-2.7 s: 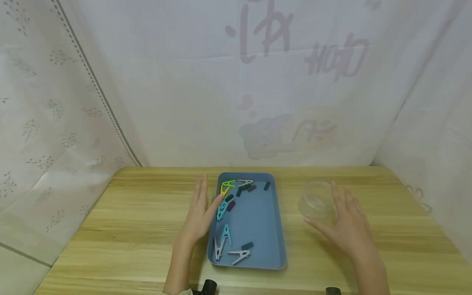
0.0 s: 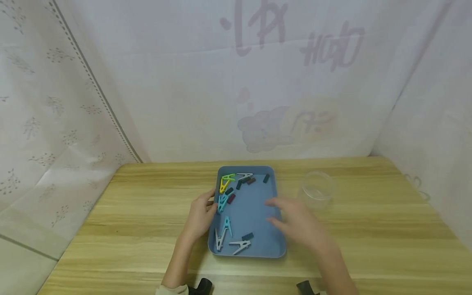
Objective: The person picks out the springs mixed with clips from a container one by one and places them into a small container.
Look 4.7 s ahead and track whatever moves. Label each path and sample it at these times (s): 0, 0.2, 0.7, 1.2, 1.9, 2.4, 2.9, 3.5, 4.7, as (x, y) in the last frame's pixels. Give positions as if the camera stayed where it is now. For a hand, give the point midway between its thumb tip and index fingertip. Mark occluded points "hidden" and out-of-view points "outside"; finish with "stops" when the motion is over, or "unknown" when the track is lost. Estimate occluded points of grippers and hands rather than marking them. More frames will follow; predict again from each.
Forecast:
dark green spring: (248, 236) (248, 236) (248, 236) (248, 236) (248, 236) (248, 236) (247, 238) (247, 235) (253, 214)
right hand: (275, 213) (272, 216) (267, 222) (263, 228) (259, 238) (259, 240) (261, 242) (259, 239) (266, 220)

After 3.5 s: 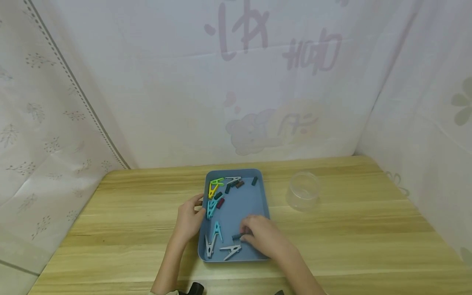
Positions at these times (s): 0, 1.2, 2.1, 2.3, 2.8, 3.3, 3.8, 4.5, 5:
dark green spring: (237, 237) (243, 215) (250, 207) (251, 206) (256, 202) (264, 195) (274, 185) (285, 181) (292, 178)
right hand: (250, 240) (256, 221) (261, 212) (262, 211) (268, 206) (275, 200) (285, 190) (296, 186) (304, 183)

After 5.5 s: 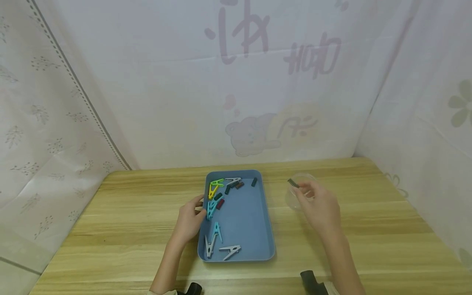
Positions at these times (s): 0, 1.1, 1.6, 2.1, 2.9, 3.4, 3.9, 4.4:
dark green spring: (294, 183) (301, 182) (303, 182) (306, 183) (307, 185) (307, 187) (307, 188) (296, 204)
right hand: (305, 188) (315, 188) (317, 187) (319, 189) stops

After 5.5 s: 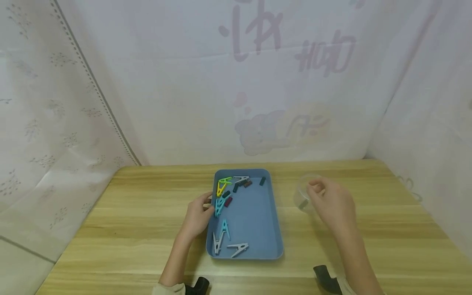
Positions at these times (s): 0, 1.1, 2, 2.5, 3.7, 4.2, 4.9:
right hand: (318, 187) (282, 185) (268, 182) (261, 182) (246, 188) (242, 193) (240, 200)

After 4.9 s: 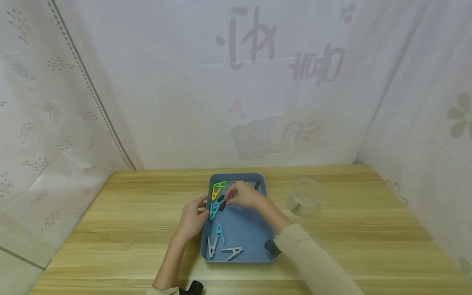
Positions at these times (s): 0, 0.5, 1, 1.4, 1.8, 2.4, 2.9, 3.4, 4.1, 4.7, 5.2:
dark red spring: (223, 206) (223, 206) (224, 206) (224, 206) (226, 203) (227, 201) (226, 199) (227, 197) (231, 193) stops
right hand: (235, 203) (234, 206) (233, 208) (234, 209) (234, 207) (235, 205) (235, 203) (237, 199) (242, 196) stops

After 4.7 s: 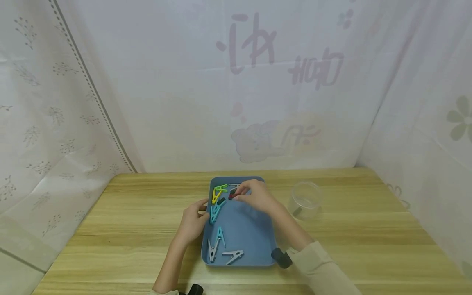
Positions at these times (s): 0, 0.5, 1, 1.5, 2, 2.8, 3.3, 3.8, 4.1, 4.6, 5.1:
dark red spring: (233, 197) (234, 196) (239, 195) (242, 195) (245, 195) (252, 191) (255, 190) (257, 191) (260, 192) (262, 192) (263, 192)
right hand: (244, 199) (246, 200) (249, 199) (253, 198) (255, 199) (261, 195) (264, 192) (266, 194) (268, 194) stops

